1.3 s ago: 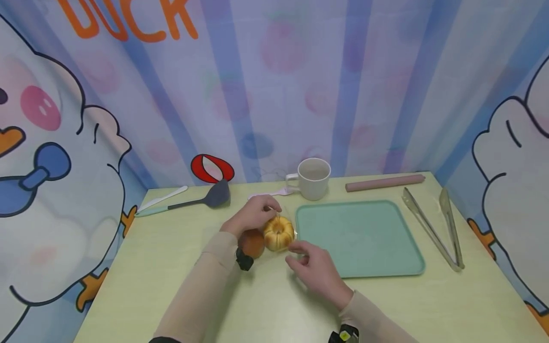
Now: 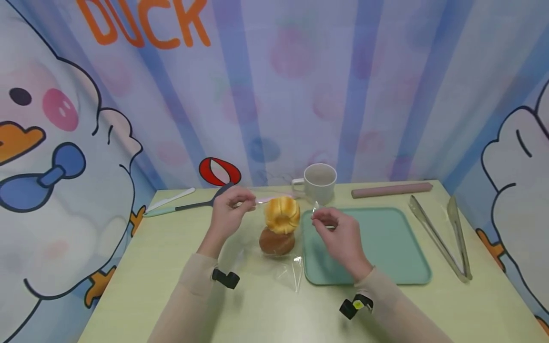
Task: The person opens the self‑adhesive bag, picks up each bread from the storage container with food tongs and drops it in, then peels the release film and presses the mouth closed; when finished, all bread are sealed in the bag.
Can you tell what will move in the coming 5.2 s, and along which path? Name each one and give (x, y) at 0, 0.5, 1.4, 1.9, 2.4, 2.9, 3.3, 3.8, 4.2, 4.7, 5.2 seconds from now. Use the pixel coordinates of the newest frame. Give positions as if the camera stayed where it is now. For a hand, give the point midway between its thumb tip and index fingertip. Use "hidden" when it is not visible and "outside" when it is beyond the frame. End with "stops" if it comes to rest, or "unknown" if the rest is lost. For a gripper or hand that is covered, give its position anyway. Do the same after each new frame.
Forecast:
clear plastic bag with two buns: (278, 232) (277, 225) (278, 219) (276, 212) (275, 222) (271, 220) (270, 226) (271, 235) (271, 235) (271, 237) (275, 240)
left hand: (256, 197) (249, 198) (245, 195) (245, 194) (242, 191) (236, 189) (237, 190) (239, 197) (237, 197) (238, 197) (248, 199)
right hand: (310, 214) (304, 204) (305, 193) (302, 189) (303, 185) (304, 183) (304, 185) (301, 192) (302, 195) (297, 198) (294, 199)

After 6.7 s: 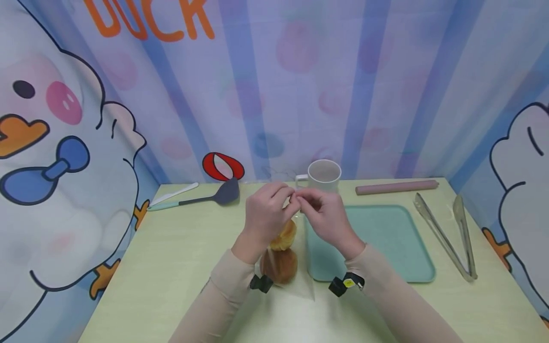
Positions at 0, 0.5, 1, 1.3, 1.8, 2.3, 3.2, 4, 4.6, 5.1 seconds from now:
clear plastic bag with two buns: (281, 244) (281, 244) (281, 244) (281, 245) (281, 245) (281, 245) (281, 242) (284, 240) (288, 238) (291, 237)
thin clear release film strip: hidden hidden hidden hidden hidden hidden hidden (282, 200) (273, 196) (260, 198)
left hand: (291, 192) (289, 193) (283, 191) (292, 193) (292, 193) (289, 195) (275, 191) (274, 194) (264, 196) (250, 201)
right hand: (292, 194) (292, 195) (295, 195) (295, 194) (292, 195) (291, 197) (301, 193) (305, 192) (309, 189) (313, 188)

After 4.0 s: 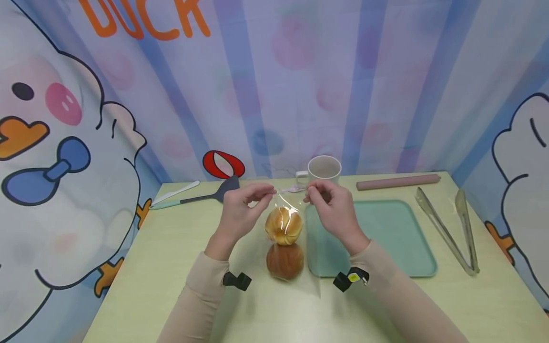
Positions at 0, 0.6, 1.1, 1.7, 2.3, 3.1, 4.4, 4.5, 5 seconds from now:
thin clear release film strip: (281, 196) (273, 193) (260, 195) (234, 194) (198, 199) (247, 230) hidden hidden hidden
left hand: (273, 191) (263, 193) (250, 198) (220, 194) (187, 194) (222, 199) (247, 190) stops
right hand: (305, 188) (308, 186) (313, 184) (315, 183) (315, 183) (310, 183) (319, 179) stops

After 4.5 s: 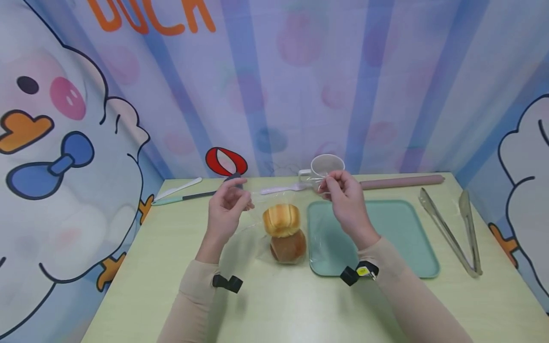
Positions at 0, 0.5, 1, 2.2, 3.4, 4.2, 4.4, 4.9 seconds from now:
left hand: (250, 187) (250, 187) (245, 184) (242, 189) (259, 199) (252, 197) (249, 198) (244, 193)
right hand: (322, 178) (321, 180) (315, 182) (306, 185) (316, 180) (306, 188) stops

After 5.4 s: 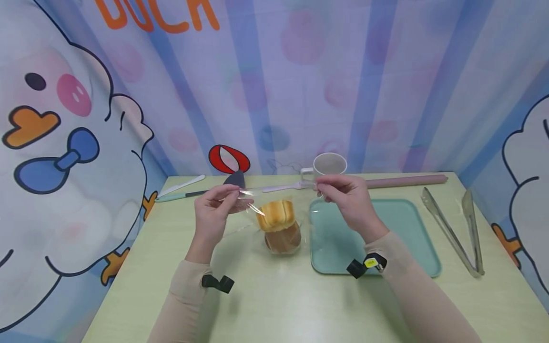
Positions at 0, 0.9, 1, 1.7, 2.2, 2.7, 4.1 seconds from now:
left hand: (242, 188) (241, 190) (243, 191) (243, 183) (256, 188) (258, 192) (238, 185)
right hand: (313, 183) (313, 188) (313, 188) (311, 184) (269, 188) (262, 199) (299, 184)

